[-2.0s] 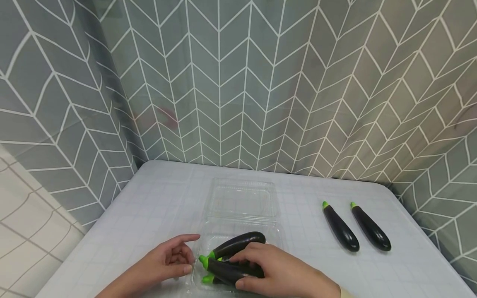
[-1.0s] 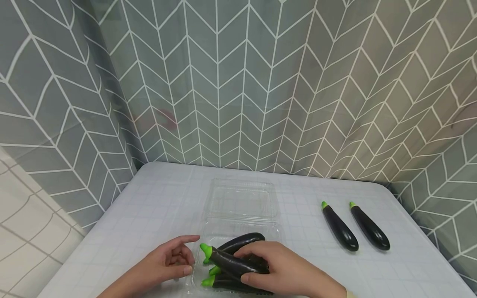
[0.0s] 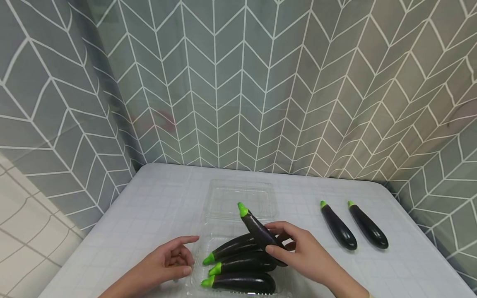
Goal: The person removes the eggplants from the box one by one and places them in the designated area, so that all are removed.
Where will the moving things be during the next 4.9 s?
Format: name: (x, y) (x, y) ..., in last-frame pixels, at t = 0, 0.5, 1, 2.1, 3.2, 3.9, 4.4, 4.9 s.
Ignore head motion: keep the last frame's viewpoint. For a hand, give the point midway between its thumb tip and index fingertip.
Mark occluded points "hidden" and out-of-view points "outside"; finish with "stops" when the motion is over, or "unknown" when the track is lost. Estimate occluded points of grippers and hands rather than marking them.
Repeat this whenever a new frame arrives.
dark purple eggplant with green stem: (262, 234) (283, 226) (297, 225) (311, 223) (305, 224) stops
right hand: (265, 240) (284, 229) (296, 226) (310, 220) (303, 219) (303, 219) (308, 219) (309, 214)

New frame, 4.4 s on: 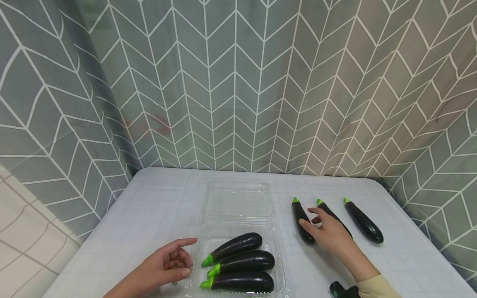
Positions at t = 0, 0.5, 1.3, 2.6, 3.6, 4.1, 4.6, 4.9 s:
right hand: (304, 217) (305, 211) (279, 216) (244, 241) (239, 246) stops

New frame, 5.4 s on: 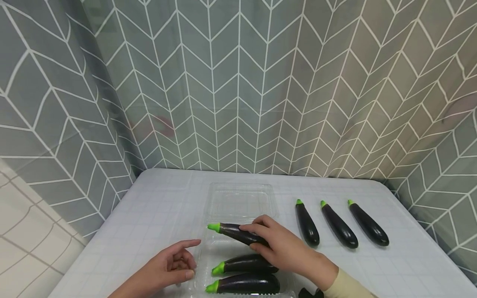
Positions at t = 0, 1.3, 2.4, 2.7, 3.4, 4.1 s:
dark purple eggplant with green stem: (242, 234) (270, 225) (311, 232) (323, 235) (356, 245) (391, 264)
right hand: (244, 240) (271, 230) (313, 234) (326, 236) (361, 246) (397, 264)

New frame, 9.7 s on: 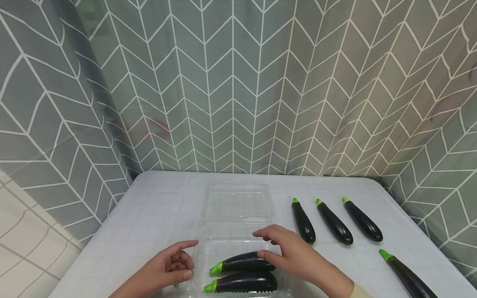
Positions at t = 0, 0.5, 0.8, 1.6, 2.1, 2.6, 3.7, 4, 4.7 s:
dark purple eggplant with green stem: (244, 262) (244, 262) (244, 264) (244, 258) (245, 248) (252, 239) (291, 237) (300, 239) (322, 244)
right hand: (254, 248) (243, 260) (243, 266) (243, 261) (243, 253) (252, 245) (291, 241) (299, 242) (323, 245)

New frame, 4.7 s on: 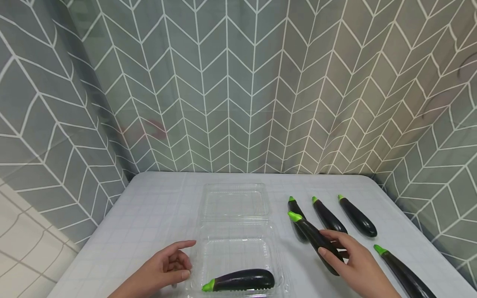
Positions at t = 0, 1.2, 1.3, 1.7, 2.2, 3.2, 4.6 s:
dark purple eggplant with green stem: (317, 241) (359, 262) (362, 264) (372, 273) (373, 281) (373, 280) hidden
right hand: (318, 242) (361, 262) (365, 265) (377, 276) (378, 287) (377, 285) (318, 239)

